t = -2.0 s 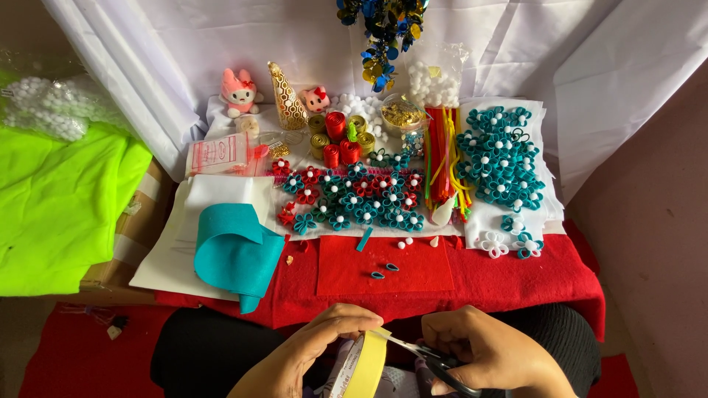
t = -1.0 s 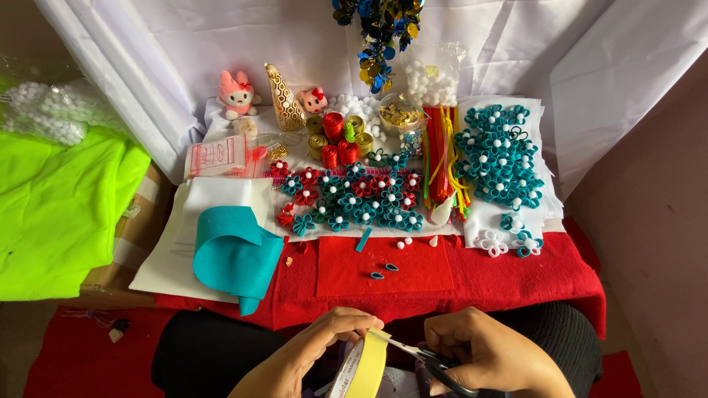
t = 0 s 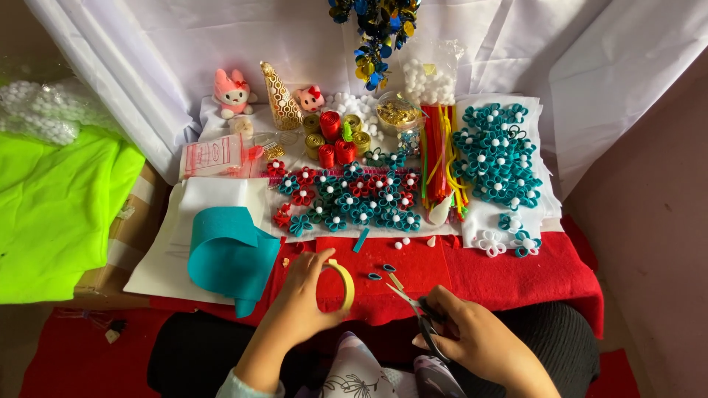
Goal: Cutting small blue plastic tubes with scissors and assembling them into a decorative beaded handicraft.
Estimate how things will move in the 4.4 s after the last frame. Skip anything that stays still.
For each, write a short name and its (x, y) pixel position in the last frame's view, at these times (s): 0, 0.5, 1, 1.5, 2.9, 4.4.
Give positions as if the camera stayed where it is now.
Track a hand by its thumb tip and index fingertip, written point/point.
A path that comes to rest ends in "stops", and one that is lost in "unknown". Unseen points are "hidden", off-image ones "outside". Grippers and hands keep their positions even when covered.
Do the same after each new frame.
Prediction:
yellow tape roll: (334, 287) (326, 271) stops
black-handled scissors: (423, 316) (410, 322) (407, 324) (400, 326) (388, 328) (432, 268)
small piece of yellow tape: (396, 282) (377, 302) (372, 306) (363, 286) (367, 289) (376, 288)
left hand: (347, 312)/(335, 248) (366, 305)/(372, 294) (367, 307)/(364, 307) (352, 298)/(357, 290) (357, 298)/(363, 293) (359, 310)/(374, 291)
right hand: (416, 345)/(431, 324) (415, 355)/(417, 317) (415, 357)/(414, 319) (395, 357)/(399, 339) (381, 353)/(390, 348) (384, 292)/(383, 291)

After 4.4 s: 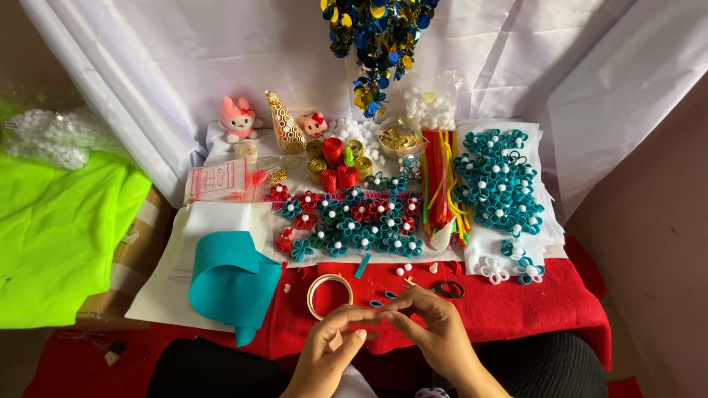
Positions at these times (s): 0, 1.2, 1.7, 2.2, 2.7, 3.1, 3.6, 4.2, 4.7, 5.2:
small teal strip: (362, 265) (350, 284) (374, 321) (374, 331) (373, 331) (373, 332) (368, 332) (360, 331) (362, 336) (362, 338)
left hand: (362, 337)/(377, 316) (347, 327)/(344, 297) (372, 344)/(368, 327) (368, 343)/(364, 333) (368, 341)/(361, 334) (370, 343)/(362, 336) (371, 342)/(370, 329) (365, 340)/(364, 330) (367, 344)/(366, 334) (366, 346)/(366, 335)
right hand: (387, 318)/(387, 317) (368, 285)/(378, 245) (383, 334)/(396, 281) (388, 339)/(399, 290) (387, 341)/(396, 291) (385, 342)/(393, 294) (384, 342)/(393, 296) (389, 335)/(378, 335) (386, 338)/(377, 339) (386, 339)/(375, 341)

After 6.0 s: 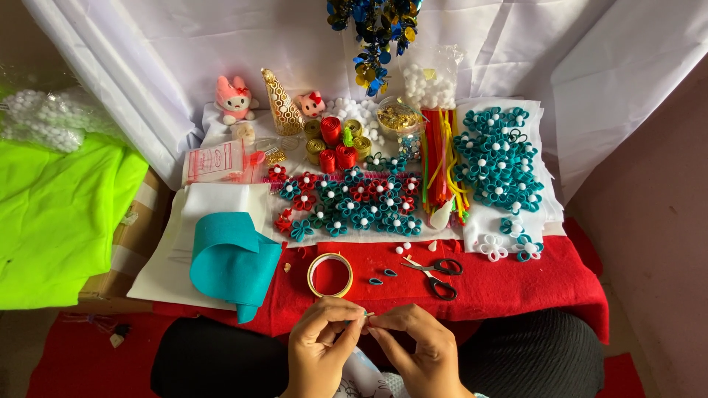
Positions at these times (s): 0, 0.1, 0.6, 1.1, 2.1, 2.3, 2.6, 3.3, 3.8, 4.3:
small teal strip: (362, 317) (364, 318) (373, 319) (376, 323) (405, 280) (401, 286) (392, 280) stops
left hand: (363, 323)/(360, 317) (365, 327)/(364, 316) (368, 332)/(366, 322) (368, 333)/(370, 325) (363, 315)/(362, 296) (362, 315)/(363, 298) (359, 314)/(361, 300) (356, 315)/(357, 300) (355, 316)/(357, 300) (349, 309)/(351, 294)
right hand: (376, 335)/(375, 326) (376, 332)/(375, 323) (381, 332)/(380, 321) (378, 335)/(379, 324) (415, 295)/(417, 283) (410, 298)/(408, 290) (401, 291)/(400, 283) (417, 267)/(413, 254) (410, 264)/(412, 260) (409, 270)/(409, 261)

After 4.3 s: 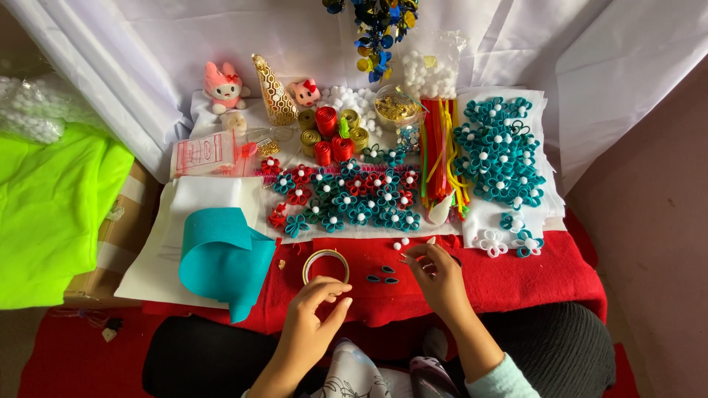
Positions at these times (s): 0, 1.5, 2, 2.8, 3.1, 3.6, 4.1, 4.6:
tiny snippet of tape: (404, 255) (363, 316) (366, 315) (365, 321) (367, 322) (366, 323) (366, 322) (378, 310)
left hand: (347, 305)/(349, 290) (352, 313)/(364, 315) (354, 319)/(362, 316) (362, 327)/(361, 319) (360, 326)/(362, 319) (360, 328)/(360, 319) (361, 329)/(361, 320) (363, 319)/(366, 306)
right hand: (408, 263)/(408, 255) (389, 330)/(366, 316) (388, 330)/(365, 316) (378, 327)/(373, 321) (379, 326)/(374, 318) (379, 328)/(374, 320) (376, 329)/(375, 321) (389, 320)/(387, 313)

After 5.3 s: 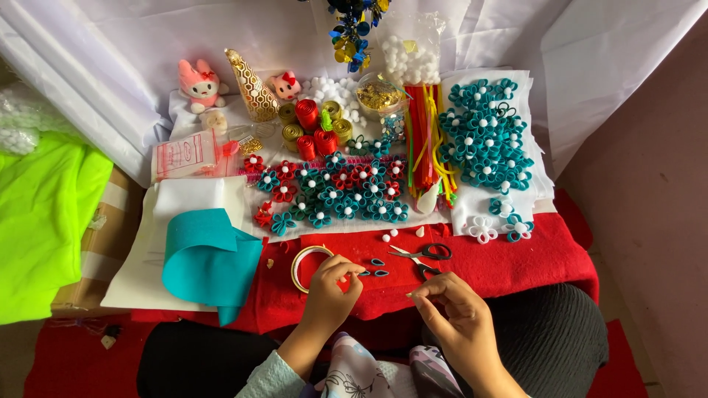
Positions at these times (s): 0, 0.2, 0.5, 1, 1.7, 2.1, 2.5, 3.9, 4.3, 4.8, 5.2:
small teal loop petal: (365, 273) (365, 273) (365, 273) (363, 271) (361, 279) (350, 302) (346, 309) (344, 307) (344, 307) (341, 309) (345, 314)
tiny snippet of tape: (409, 295) (410, 295) (408, 296) (408, 296) (377, 337) (362, 355) (370, 333) (352, 309) (350, 309) hidden hidden
left hand: (355, 278)/(364, 271) (359, 276)/(363, 272) (351, 276)/(362, 271) (359, 277)/(364, 263) (359, 292)/(363, 274) (351, 310)/(354, 299) (346, 313)/(346, 306) (348, 320)/(344, 304) (345, 319)/(341, 305) (343, 319)/(337, 307) (347, 324)/(344, 312)
right hand: (419, 303)/(417, 301) (420, 302)/(419, 301) (417, 303)/(416, 301) (417, 304)/(416, 304) (390, 345)/(388, 341) (375, 362)/(371, 354) (382, 341)/(379, 338) (360, 318)/(358, 316) (358, 320)/(354, 316) (359, 320)/(350, 308) (361, 320)/(355, 316)

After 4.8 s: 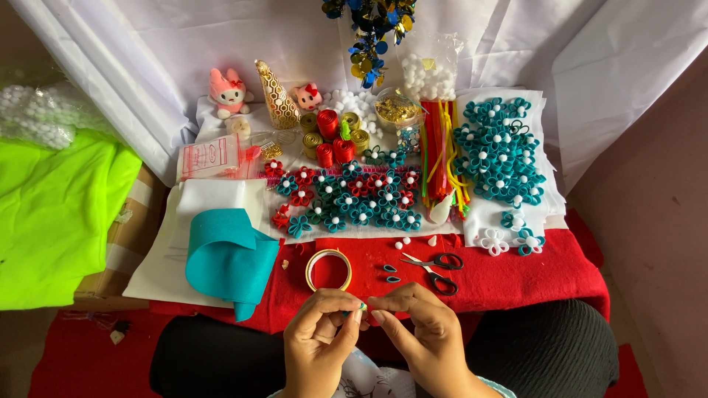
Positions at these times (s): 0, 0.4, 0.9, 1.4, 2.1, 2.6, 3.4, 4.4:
small teal strip: (393, 280) (393, 280) (393, 280) (392, 280) (395, 290) (369, 342) (372, 331) (380, 333)
small teal loop petal: (361, 307) (365, 311) (362, 308) (354, 304) (359, 310) (366, 318) (374, 321) (376, 331)
left hand: (361, 318)/(357, 306) (365, 322)/(364, 310) (361, 317)/(361, 306) (354, 314)/(354, 304) (355, 316)/(358, 307) (362, 331)/(368, 312) (363, 334)/(373, 313) (372, 345)/(371, 340)
right hand: (378, 319)/(369, 307) (379, 319)/(374, 315) (385, 314)/(377, 310) (403, 288)/(403, 276) (404, 296)/(403, 291) (380, 346)/(384, 338) (381, 331)/(390, 330) (380, 343)/(386, 339)

